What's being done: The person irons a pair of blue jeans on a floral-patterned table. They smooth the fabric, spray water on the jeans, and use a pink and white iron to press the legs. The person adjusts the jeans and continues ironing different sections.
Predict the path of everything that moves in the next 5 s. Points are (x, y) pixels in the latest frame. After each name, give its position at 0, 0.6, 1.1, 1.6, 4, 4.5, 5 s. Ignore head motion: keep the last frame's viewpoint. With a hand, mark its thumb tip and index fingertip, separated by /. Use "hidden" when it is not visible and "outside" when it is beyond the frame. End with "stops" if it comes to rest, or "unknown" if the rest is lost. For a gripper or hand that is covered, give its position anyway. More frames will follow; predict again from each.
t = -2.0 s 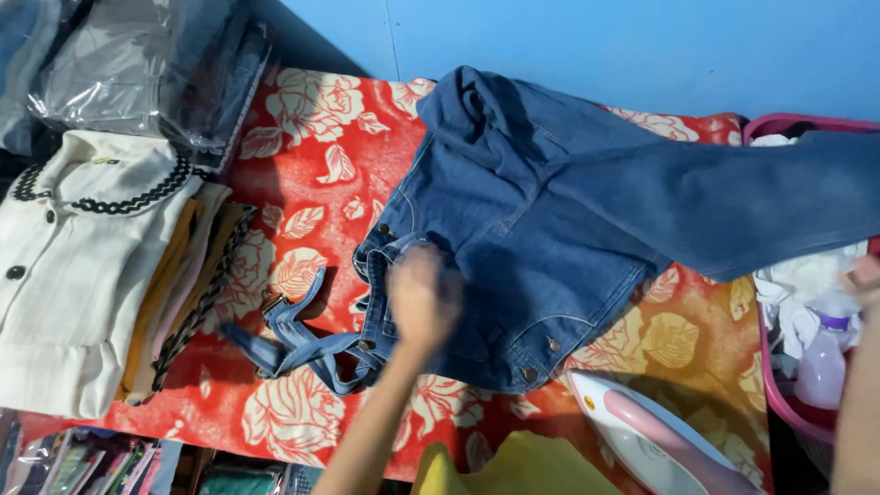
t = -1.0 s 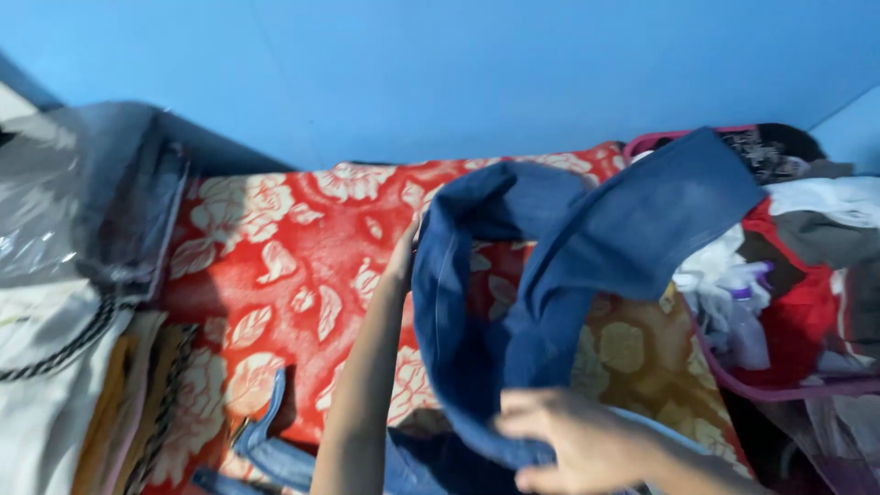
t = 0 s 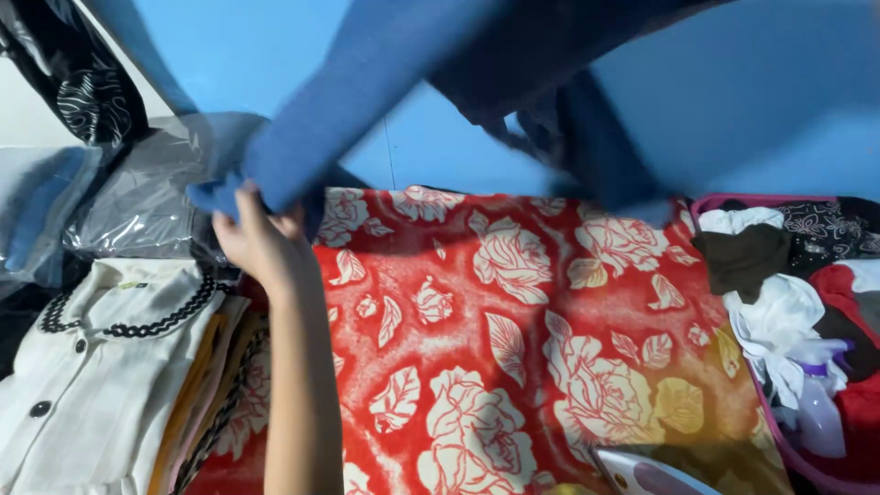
blue denim overall jeans: (467, 62) (631, 358) (636, 382) (605, 363) (512, 200) (638, 341) (610, 349)
left hand: (257, 187)/(239, 203) (460, 320)/(459, 336) (513, 205)/(503, 195) (368, 260)/(359, 287) (194, 221)/(215, 240) (347, 419)/(341, 407) (358, 383)/(365, 361)
right hand: (788, 38)/(818, 45) (793, 392)/(807, 351) (804, 375)/(772, 388) (789, 384)/(784, 385) unknown

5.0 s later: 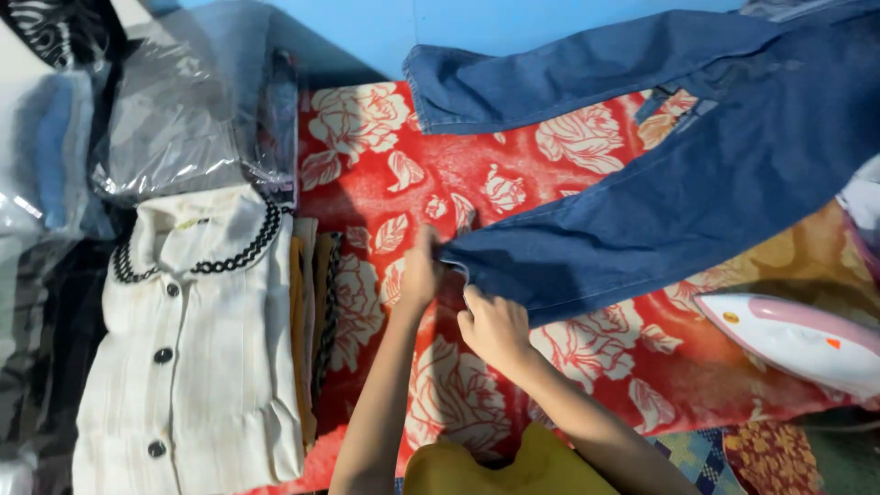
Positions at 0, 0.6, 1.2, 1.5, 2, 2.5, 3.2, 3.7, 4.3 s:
blue denim overall jeans: (681, 179) (670, 181) (677, 154) (638, 172) (672, 173) (697, 146) (664, 170) stops
left hand: (436, 263)/(439, 240) (385, 271)/(394, 249) (400, 304)/(386, 321) (361, 311)/(362, 333) (377, 337)/(373, 360) (374, 269)/(361, 291) (493, 266)/(460, 245) (579, 245)/(542, 219) (622, 233)/(606, 199)
right hand: (467, 314)/(471, 300) (424, 353)/(428, 355) (861, 181)/(855, 173) (839, 120)/(834, 142) outside (560, 217)/(555, 177) (662, 153)/(688, 113) (687, 200)/(702, 161) (681, 188)/(677, 159)

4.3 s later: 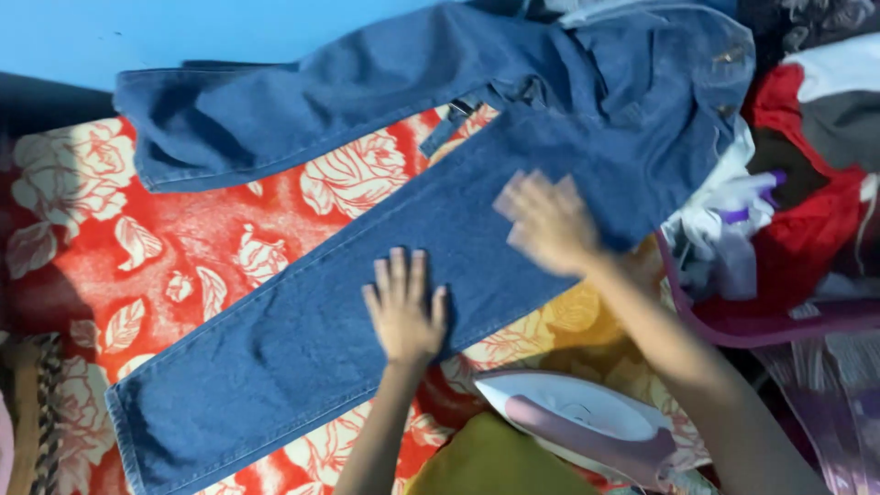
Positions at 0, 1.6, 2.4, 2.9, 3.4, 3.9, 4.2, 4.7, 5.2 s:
purple spray bottle: (736, 250) (643, 302) outside outside outside outside outside outside outside
left hand: (441, 290)/(419, 252) (233, 377)/(178, 364) (142, 452)/(96, 431) (236, 424)/(173, 413) (307, 397)/(259, 377) (301, 394)/(259, 377) (262, 435)/(219, 430) outside/(152, 494) (312, 434)/(289, 414)
right hand: (510, 227)/(503, 193) (635, 248)/(642, 209) outside/(354, 484) (482, 471)/(472, 457) (613, 430)/(605, 427) (540, 434)/(526, 462) (493, 475)/(482, 490) outside (579, 465)/(574, 414)

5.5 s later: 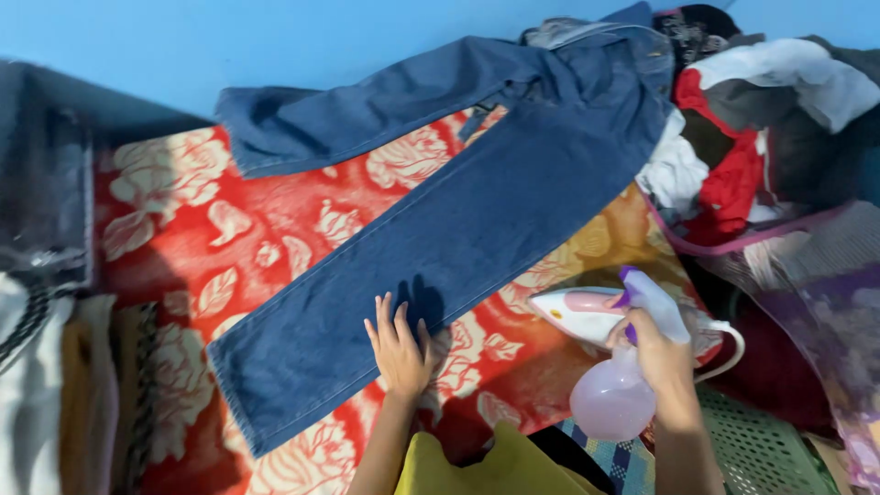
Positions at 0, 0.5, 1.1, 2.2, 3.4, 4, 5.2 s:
pink and white iron: (605, 318) (605, 318) (607, 320) (280, 338) (253, 351) (269, 355) (284, 377)
purple spray bottle: (626, 364) (733, 194) (680, 196) hidden hidden hidden hidden
left hand: (421, 322)/(405, 304) (437, 315)/(393, 286) (427, 310)/(389, 286) (218, 403)/(187, 387) (187, 426)/(149, 406) (170, 395)/(184, 359) (204, 390)/(194, 359)
right hand: (623, 307)/(600, 307) (742, 163)/(819, 166) (606, 287)/(639, 302) (220, 348)/(280, 315) (195, 378)/(247, 339) (221, 394)/(267, 347) (250, 404)/(263, 368)

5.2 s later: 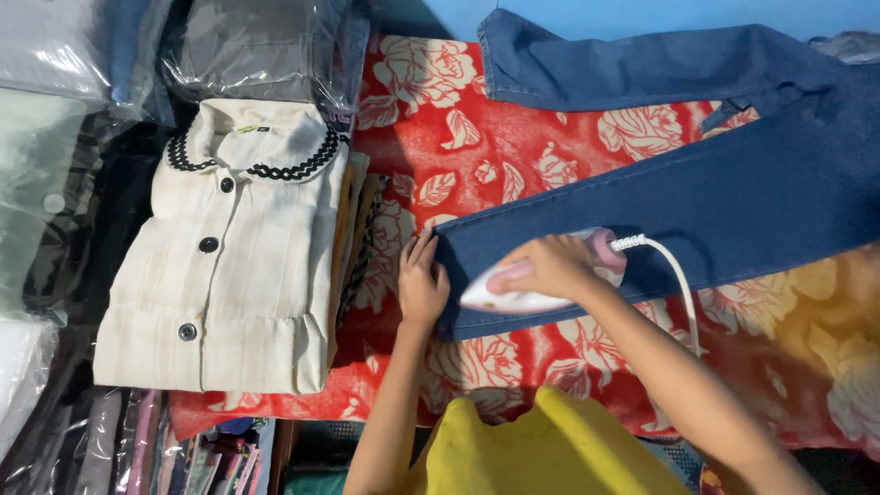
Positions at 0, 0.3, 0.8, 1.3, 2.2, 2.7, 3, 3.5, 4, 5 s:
pink and white iron: (543, 276) (564, 269) (614, 251) (625, 267) (601, 225) (555, 231) (533, 237) (524, 257) (518, 260) (535, 275)
left hand: (436, 266)/(437, 238) (453, 276)/(443, 236) (501, 277)/(474, 245) (503, 279)/(475, 245) (501, 277)/(473, 245) (471, 272)/(454, 243) (434, 277)/(426, 253) (426, 279)/(417, 255) stops
right hand: (498, 289)/(504, 265) (520, 280)/(525, 257) (577, 234)/(585, 220) (585, 267)/(584, 243) (562, 213)/(574, 197) (510, 226)/(523, 210) (487, 232)/(503, 217) (478, 274)/(486, 248) (469, 266)/(482, 245) (490, 283)/(503, 262)

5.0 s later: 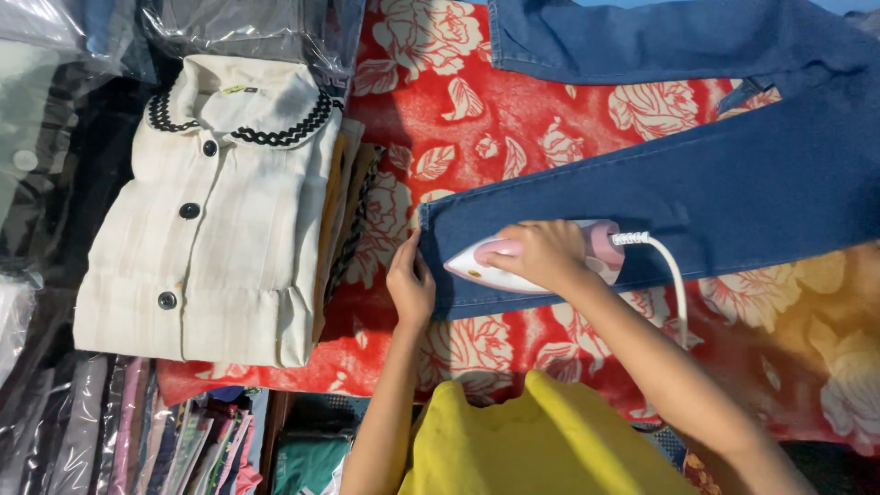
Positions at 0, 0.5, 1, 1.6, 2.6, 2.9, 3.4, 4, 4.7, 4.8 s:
pink and white iron: (532, 257) (527, 270) (567, 246) (668, 257) (697, 276) (702, 264) (740, 260) (793, 229) (718, 200) (720, 185)
left hand: (416, 255)/(419, 228) (416, 253)/(419, 225) (435, 246)/(423, 221) (536, 251)/(505, 221) stops
right hand: (486, 263)/(500, 242) (484, 304)/(491, 276) (520, 244)/(534, 227) (631, 249)/(639, 235) (654, 285)/(667, 262) (662, 249)/(677, 241) (701, 245)/(713, 236) (758, 195)/(775, 195) (684, 204)/(695, 183) (680, 183)/(698, 167)

